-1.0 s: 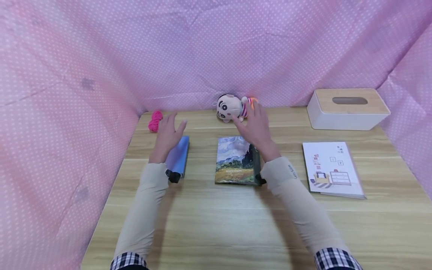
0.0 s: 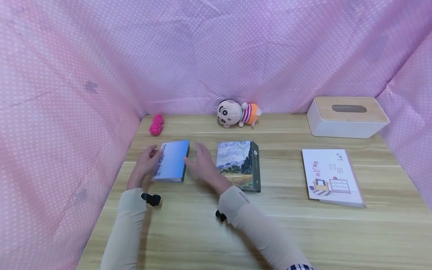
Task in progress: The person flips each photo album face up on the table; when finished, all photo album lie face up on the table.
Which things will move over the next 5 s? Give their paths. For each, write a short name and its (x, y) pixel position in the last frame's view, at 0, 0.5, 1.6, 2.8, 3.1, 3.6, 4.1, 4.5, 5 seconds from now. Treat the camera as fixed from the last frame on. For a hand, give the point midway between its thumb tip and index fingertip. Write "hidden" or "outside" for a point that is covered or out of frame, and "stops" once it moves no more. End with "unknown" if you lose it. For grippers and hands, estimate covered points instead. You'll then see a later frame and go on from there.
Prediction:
blue Polaroid photo album: (171, 160) (171, 160) (177, 156) (172, 152) (168, 152) (164, 152) (161, 153) (159, 156) (159, 158)
left hand: (155, 147) (159, 154) (167, 152) (165, 143) (160, 140) (152, 140) (148, 144) (142, 149) (141, 153)
right hand: (187, 149) (180, 161) (180, 151) (174, 149) (171, 150) (165, 156) (162, 161) (163, 163) (165, 166)

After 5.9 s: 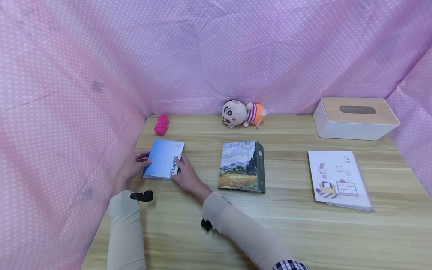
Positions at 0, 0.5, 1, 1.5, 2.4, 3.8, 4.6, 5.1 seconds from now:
landscape painting photo album: (242, 167) (242, 167) (242, 167) (242, 167) (243, 167) (249, 158) stops
left hand: (146, 157) (146, 149) (167, 144) (192, 149) (226, 164) (239, 160) (240, 158) (241, 155)
right hand: (169, 167) (180, 159) (206, 150) (243, 147) (257, 158) (262, 145) (259, 144) (255, 144)

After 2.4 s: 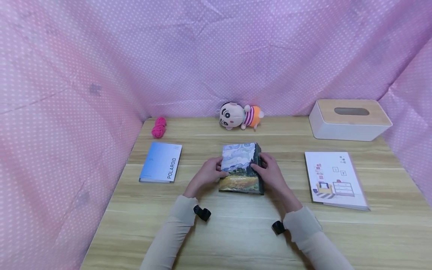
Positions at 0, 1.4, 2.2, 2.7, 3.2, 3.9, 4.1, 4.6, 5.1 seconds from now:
landscape painting photo album: (241, 168) (247, 160) (248, 158) (247, 159) (242, 159) (229, 159) (225, 160) (219, 162) (217, 164)
left hand: (224, 166) (237, 161) (238, 159) (239, 157) (235, 149) (222, 148) (219, 147) (210, 150) (205, 153)
right hand: (255, 159) (260, 147) (257, 145) (253, 146) (248, 147) (234, 152) (230, 156) (226, 163) (225, 165)

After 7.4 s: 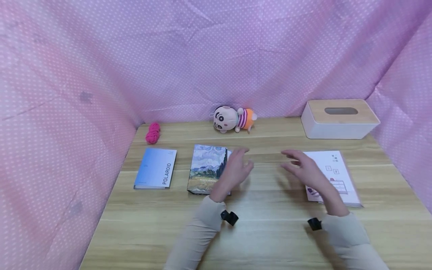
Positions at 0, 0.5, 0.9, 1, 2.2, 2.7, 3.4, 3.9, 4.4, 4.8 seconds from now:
white illustrated photo album: (329, 178) (329, 178) (329, 178) (329, 178) (329, 177) (329, 176) (329, 173) (328, 172) (322, 169) (318, 167)
left hand: (250, 156) (278, 167) (294, 176) (297, 177) (311, 184) (312, 183) (314, 183) (316, 183) (315, 173) (314, 164)
right hand: (281, 159) (324, 161) (346, 166) (347, 167) unknown

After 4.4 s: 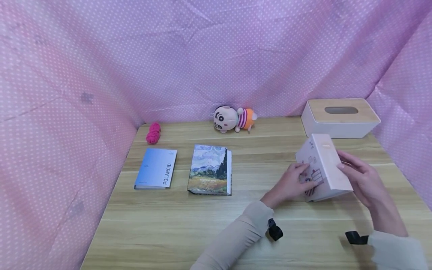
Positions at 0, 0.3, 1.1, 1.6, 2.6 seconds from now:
white illustrated photo album: (323, 168) (318, 166) (306, 166) (291, 168) (284, 173)
left hand: (316, 172) (314, 163) (302, 160) (289, 159) (269, 167)
right hand: (340, 160) (333, 159) (316, 163) (300, 167) (289, 174)

